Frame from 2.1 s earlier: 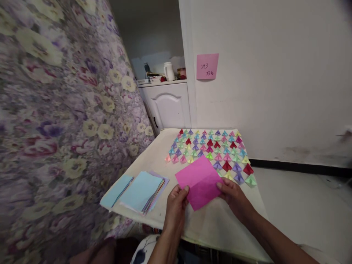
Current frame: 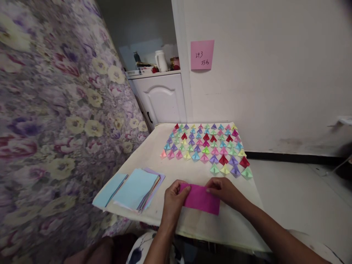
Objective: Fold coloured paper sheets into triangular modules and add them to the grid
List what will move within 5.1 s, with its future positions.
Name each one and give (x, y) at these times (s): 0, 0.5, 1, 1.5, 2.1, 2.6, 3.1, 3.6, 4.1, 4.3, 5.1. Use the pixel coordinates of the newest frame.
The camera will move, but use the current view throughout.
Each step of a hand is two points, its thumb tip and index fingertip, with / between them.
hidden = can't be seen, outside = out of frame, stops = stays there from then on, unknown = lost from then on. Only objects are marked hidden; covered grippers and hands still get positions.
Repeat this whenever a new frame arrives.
magenta paper sheet: (200, 199) (203, 196) (206, 197) (205, 187) (204, 187) (201, 171) (194, 176) (188, 176) (193, 177) (193, 176) (198, 178)
left hand: (191, 187)/(189, 189) (189, 182)/(192, 182) (202, 185)/(203, 186) (202, 185)/(201, 189) (199, 184)/(197, 190) (191, 178)/(194, 177) (198, 177)/(197, 178) (196, 177)/(193, 176) (201, 179)/(200, 181) (201, 179)/(202, 184) (208, 181)/(210, 188)
right hand: (207, 191)/(206, 192) (205, 190)/(208, 194) (205, 187)/(208, 188) (209, 180)/(209, 182) (212, 179)/(216, 181) (214, 173)/(213, 172) (207, 180)/(208, 181) (212, 176)/(210, 168) (211, 185)/(202, 182) (209, 183)/(205, 181) (211, 180)/(214, 180)

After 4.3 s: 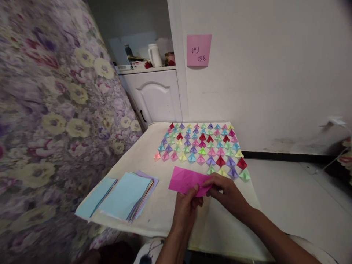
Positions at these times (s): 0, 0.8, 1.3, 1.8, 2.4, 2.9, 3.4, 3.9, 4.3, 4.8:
magenta paper sheet: (190, 182) (195, 184) (195, 185) (197, 183) (202, 182) (204, 187) (207, 192) stops
left hand: (198, 185)/(199, 190) (206, 187)/(208, 194) (205, 186)/(208, 196) (204, 187)/(206, 199) (207, 190)/(207, 202) (197, 184)/(199, 188) (198, 184)/(199, 177) (201, 186)/(205, 185) (204, 189)/(205, 189) (204, 188)/(205, 189)
right hand: (207, 190)/(203, 188) (209, 186)/(213, 186) (210, 184)/(212, 186) (210, 185)/(213, 187) (210, 188)/(214, 191) (210, 193)/(216, 195) (208, 197)/(215, 198) (212, 197)/(218, 198) (213, 197)/(217, 197) (212, 192)/(212, 193)

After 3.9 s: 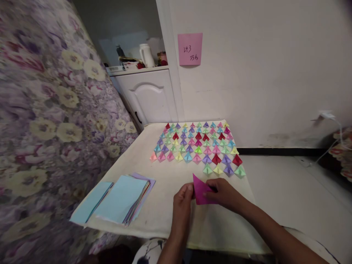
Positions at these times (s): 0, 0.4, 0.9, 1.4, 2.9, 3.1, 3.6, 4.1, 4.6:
magenta paper sheet: (201, 191) (202, 193) (203, 192) (203, 196) (196, 180) (202, 168) (213, 175) (215, 170) (195, 173)
left hand: (195, 186)/(200, 184) (199, 188)/(200, 189) (198, 188)/(199, 188) (190, 185)/(190, 189) (202, 185)/(202, 190) (209, 176)/(208, 180) (219, 181)/(218, 182) (217, 184)/(214, 188) (205, 178)/(204, 176)
right hand: (207, 195)/(213, 197) (208, 195)/(212, 195) (207, 191)/(207, 192) (206, 194)/(208, 194) (205, 182)/(204, 179) (213, 172)/(211, 166) (219, 173)/(219, 173) (218, 167)/(221, 168) (202, 171)/(203, 172)

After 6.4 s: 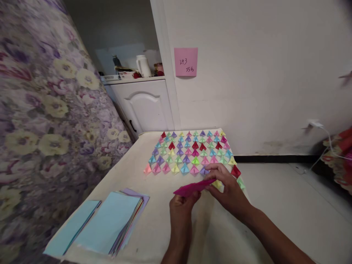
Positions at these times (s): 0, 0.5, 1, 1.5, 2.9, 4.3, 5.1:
magenta paper sheet: (194, 188) (193, 188) (194, 189) (193, 189) (194, 189) (200, 199) (198, 199)
left hand: (198, 191)/(196, 186) (198, 192)/(197, 187) (200, 193)/(199, 186) (199, 192)/(198, 187) (200, 193)/(199, 186) (197, 188)/(205, 197) (195, 202)/(199, 204)
right hand: (209, 186)/(205, 183) (209, 186)/(205, 184) (208, 187)/(204, 184) (209, 186)/(205, 184) (208, 190)/(205, 190) (212, 194)/(206, 197) (216, 202)/(202, 205)

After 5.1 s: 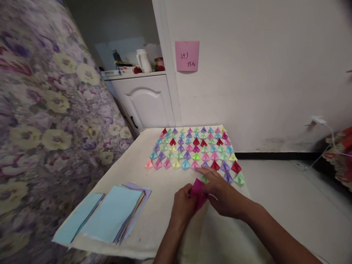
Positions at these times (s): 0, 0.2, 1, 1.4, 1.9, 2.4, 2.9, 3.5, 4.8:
magenta paper sheet: (199, 193) (198, 195) (196, 185) (197, 181) (200, 185) (201, 183) (201, 185) (196, 182) (195, 183)
left hand: (195, 196)/(199, 198) (192, 196)/(194, 195) (194, 184)/(191, 186) (196, 182)/(195, 185) (196, 184)/(195, 191) (204, 190)/(204, 192) (204, 190)/(204, 191) (200, 187)/(199, 187) (200, 186)/(199, 190)
right hand: (215, 196)/(202, 198) (215, 195)/(202, 197) (206, 191)/(204, 192) (206, 189)/(199, 176) (202, 185)/(200, 170) (204, 186)/(201, 170) (204, 186)/(201, 171) (204, 182)/(202, 172) (206, 179)/(206, 175)

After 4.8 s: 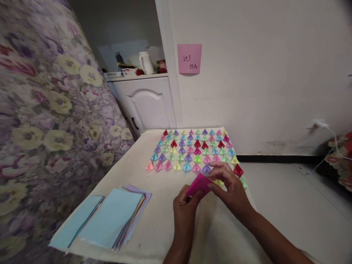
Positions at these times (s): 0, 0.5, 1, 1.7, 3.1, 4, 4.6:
right hand: (210, 183)/(210, 179) (208, 187)/(208, 185) (206, 191)/(205, 188) (205, 190)/(204, 187) (204, 192)/(203, 185) (208, 191)/(197, 188) (205, 186)/(206, 172)

